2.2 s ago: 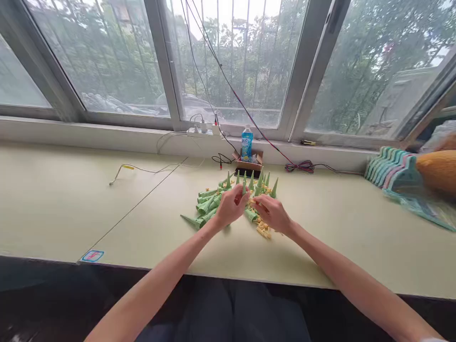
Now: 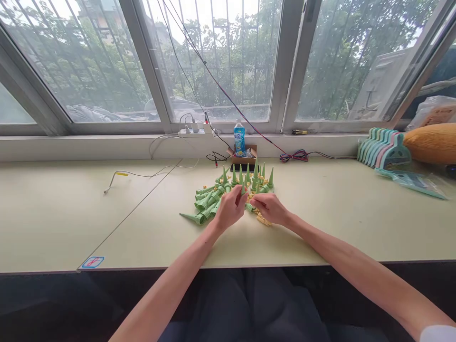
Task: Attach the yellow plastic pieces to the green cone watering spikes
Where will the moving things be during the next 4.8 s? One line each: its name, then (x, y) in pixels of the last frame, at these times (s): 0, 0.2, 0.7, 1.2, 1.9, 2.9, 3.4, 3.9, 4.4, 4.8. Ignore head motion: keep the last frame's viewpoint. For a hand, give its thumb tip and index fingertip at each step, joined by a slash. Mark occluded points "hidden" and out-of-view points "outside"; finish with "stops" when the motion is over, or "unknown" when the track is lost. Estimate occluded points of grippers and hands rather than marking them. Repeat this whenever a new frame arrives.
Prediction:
right hand: (252, 200)/(263, 209) (252, 200)/(263, 209) (253, 197)/(264, 207) (248, 203)/(262, 211) (247, 205)/(262, 212) (252, 198)/(257, 209) (251, 199)/(259, 210) (250, 198)/(258, 211) (246, 202)/(248, 202) (245, 205)/(245, 203)

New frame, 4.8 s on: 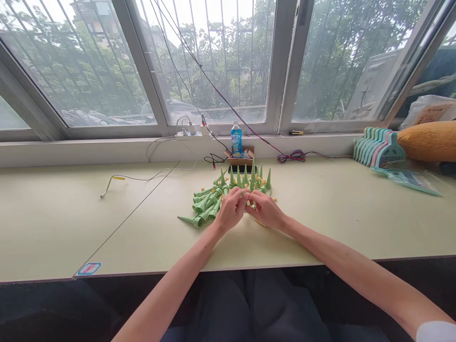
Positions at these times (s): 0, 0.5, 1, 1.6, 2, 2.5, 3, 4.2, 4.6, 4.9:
left hand: (247, 196)/(252, 197) (247, 196)/(251, 193) (246, 196)/(249, 205) (248, 198)/(249, 208) (248, 198)/(249, 208) (248, 198)/(249, 208) (249, 199)/(248, 208) (249, 198)/(245, 210) (248, 197)/(249, 201) (249, 199)/(250, 197)
right hand: (244, 207)/(244, 205) (248, 206)/(250, 208) (273, 180)/(278, 185) (273, 182)/(276, 186) (273, 184)/(276, 187) (270, 186)/(274, 188) (270, 187)/(275, 185) (262, 184)/(259, 189) (253, 194)/(255, 193) (253, 192)/(256, 196)

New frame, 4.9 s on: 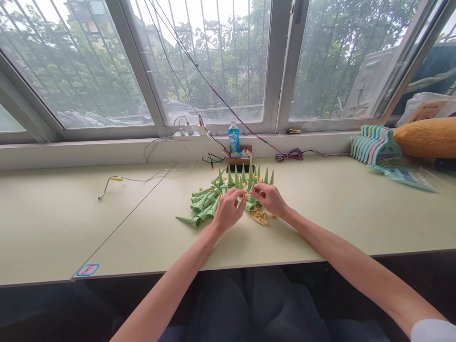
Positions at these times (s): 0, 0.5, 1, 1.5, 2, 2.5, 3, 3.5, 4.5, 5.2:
green cone watering spike: hidden (246, 194) (238, 183) (238, 184) (237, 182) (237, 181) (237, 182) (237, 182) (239, 184) (240, 186)
left hand: (247, 198)/(248, 196) (249, 199)/(250, 194) (240, 192)/(240, 193) (241, 192)/(241, 193) (241, 191)/(240, 191) (240, 189)/(240, 191) (241, 190)/(240, 192) (240, 190)/(240, 192) (244, 193)/(242, 196) (246, 194)/(242, 198)
right hand: (251, 191)/(254, 195) (249, 195)/(247, 197) (251, 191)/(251, 195) (250, 196)/(248, 205) (248, 203)/(241, 200) (248, 203)/(241, 200) (248, 205)/(244, 206) (247, 200)/(244, 204) (254, 188)/(250, 188) (254, 189)/(250, 189)

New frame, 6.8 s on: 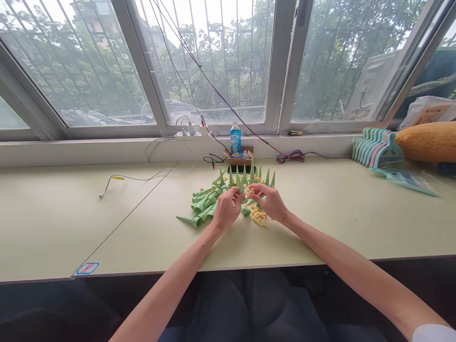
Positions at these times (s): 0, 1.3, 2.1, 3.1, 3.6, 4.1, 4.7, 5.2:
green cone watering spike: (241, 187) (244, 187) (249, 189) (250, 200) (252, 186) (246, 195) (251, 197) (249, 192)
left hand: (245, 194)/(244, 196) (246, 196)/(246, 196) (246, 194)/(248, 189) (249, 197)/(247, 187) (239, 190)/(244, 197) (240, 190)/(236, 208) (248, 196)/(249, 200) (248, 197)/(251, 190)
right hand: (250, 194)/(247, 189) (252, 192)/(257, 204) (255, 188)/(260, 199) (257, 188)/(262, 202) (261, 186)/(261, 196) (255, 193)/(254, 198) (255, 191)/(260, 201) (256, 189)/(262, 201)

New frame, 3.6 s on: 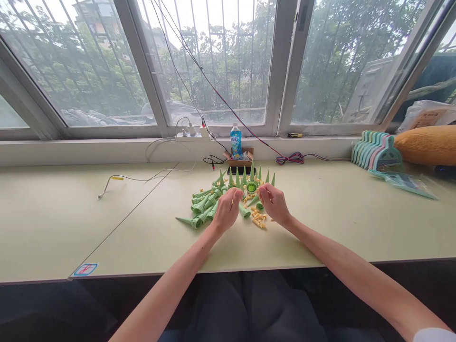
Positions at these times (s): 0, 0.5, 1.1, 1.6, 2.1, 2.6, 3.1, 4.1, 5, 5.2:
green cone watering spike: (252, 187) (246, 197) (251, 199) (249, 193) (249, 198) (250, 199) (250, 190) (247, 191) (251, 197) (252, 199)
left hand: (239, 191)/(244, 199) (240, 192)/(236, 209) (248, 198)/(248, 201) (248, 198)/(251, 192) (246, 195)/(245, 204) (250, 199)/(248, 198) (248, 196)/(247, 189) (251, 200)/(250, 202) (247, 195)/(245, 208) (248, 196)/(245, 206)

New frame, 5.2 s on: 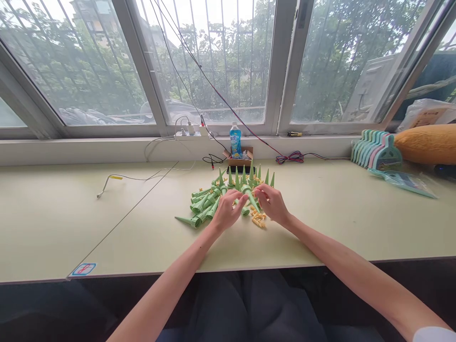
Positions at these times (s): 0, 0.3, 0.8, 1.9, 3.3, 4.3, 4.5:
left hand: (247, 195)/(244, 206) (249, 197)/(247, 202) (250, 200)/(251, 188) (248, 196)/(246, 207) (250, 197)/(248, 188) (242, 192)/(247, 205) (241, 191)/(245, 207)

